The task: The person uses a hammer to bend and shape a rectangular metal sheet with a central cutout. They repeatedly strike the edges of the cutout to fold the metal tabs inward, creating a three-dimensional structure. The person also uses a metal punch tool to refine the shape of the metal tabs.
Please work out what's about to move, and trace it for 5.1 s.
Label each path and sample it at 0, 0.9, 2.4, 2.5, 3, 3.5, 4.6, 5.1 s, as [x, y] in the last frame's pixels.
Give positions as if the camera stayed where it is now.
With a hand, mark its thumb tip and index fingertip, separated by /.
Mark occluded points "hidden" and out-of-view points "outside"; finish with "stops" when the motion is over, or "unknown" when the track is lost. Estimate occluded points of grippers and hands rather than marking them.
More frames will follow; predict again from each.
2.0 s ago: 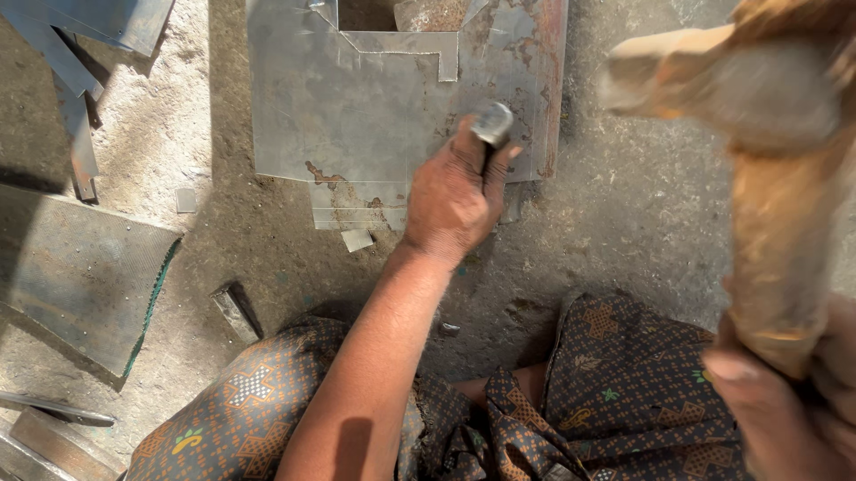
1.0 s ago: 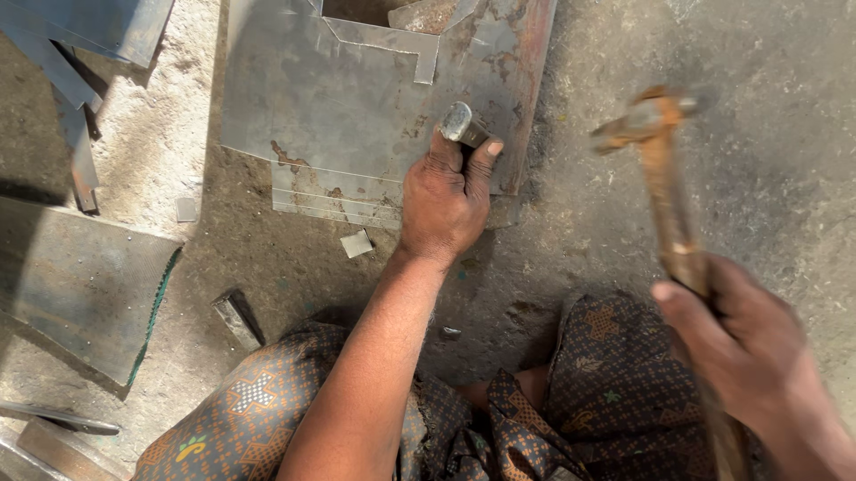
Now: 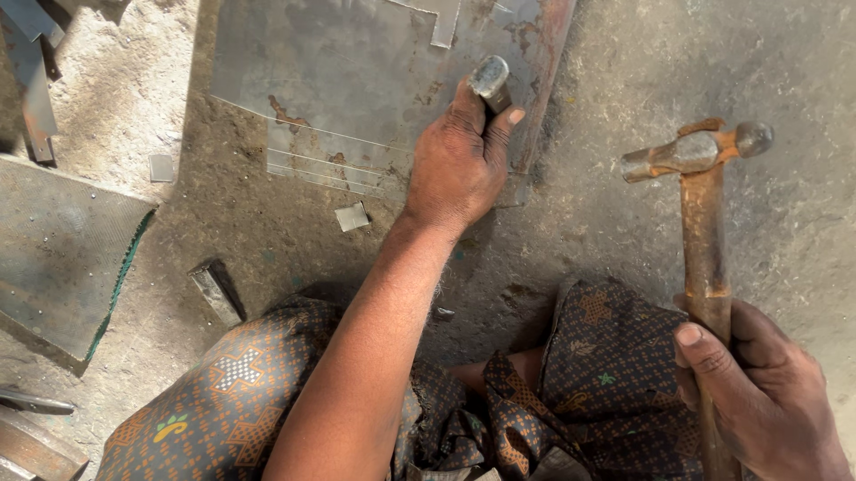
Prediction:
ball-peen hammer with wooden handle: [706, 281] [727, 289] [694, 231] [666, 218] [638, 197] [638, 95] [579, 94] [650, 168]
steel chisel punch: [492, 84] [495, 94] [478, 79] [467, 78] [391, 86] [310, 16] [431, 120] [454, 117]
metal sheet with central cutout: [391, 43] [391, 43] [391, 43] [391, 43] outside outside outside [479, 4]
left hand: [515, 111]/[493, 84] [528, 121]/[503, 105] [509, 96]/[484, 88] [501, 94]/[476, 87] [417, 84]/[403, 90] [346, 18]/[330, 46] [462, 129]/[448, 124] [483, 134]/[465, 120]
right hand: [693, 334]/[688, 310] [703, 341]/[720, 319] [658, 263]/[654, 260] [642, 244]/[635, 245] [606, 206]/[609, 210] [579, 126]/[603, 106] [521, 126]/[546, 108] [614, 190]/[608, 192]

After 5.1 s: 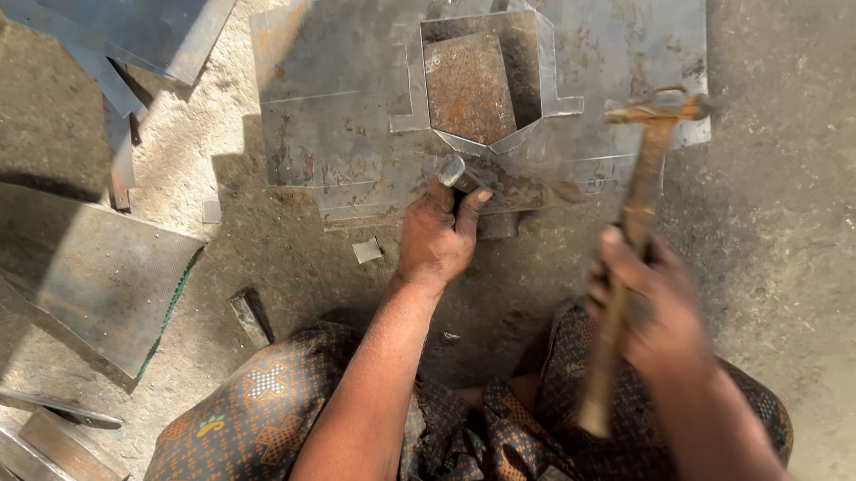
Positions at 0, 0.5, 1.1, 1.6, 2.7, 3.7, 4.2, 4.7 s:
ball-peen hammer with wooden handle: [637, 220] [727, 302] [667, 279] [697, 121] [652, 253] [666, 304] [645, 316] [637, 303]
steel chisel punch: [461, 176] [464, 178] [450, 171] [396, 149] [449, 174] [452, 172] [448, 169] [484, 177]
metal sheet with central cutout: [481, 94] [481, 94] [481, 94] [480, 72] [463, 68] stops
left hand: [486, 191]/[471, 179] [485, 193]/[469, 171] [474, 181]/[456, 175] [423, 153]/[415, 143] [471, 188]/[456, 164] [475, 189]/[458, 179] [477, 182]/[457, 170] [496, 188]/[473, 171]
right hand: [604, 240]/[602, 241] [696, 361]/[702, 338] [637, 304]/[655, 305] [660, 155]/[680, 118] [631, 283]/[640, 292] [639, 345]/[655, 316] [629, 352]/[645, 317] [611, 337]/[639, 292]

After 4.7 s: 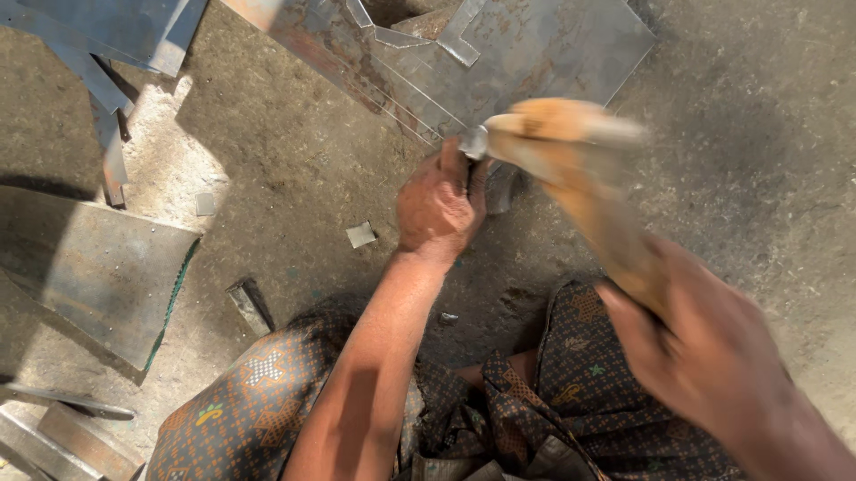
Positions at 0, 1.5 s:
ball-peen hammer with wooden handle: [629, 261] [663, 256]
steel chisel punch: [473, 147] [468, 117]
left hand: [486, 158]/[462, 142] [490, 134]/[465, 119]
right hand: [602, 296]/[632, 249] [639, 293]/[669, 256]

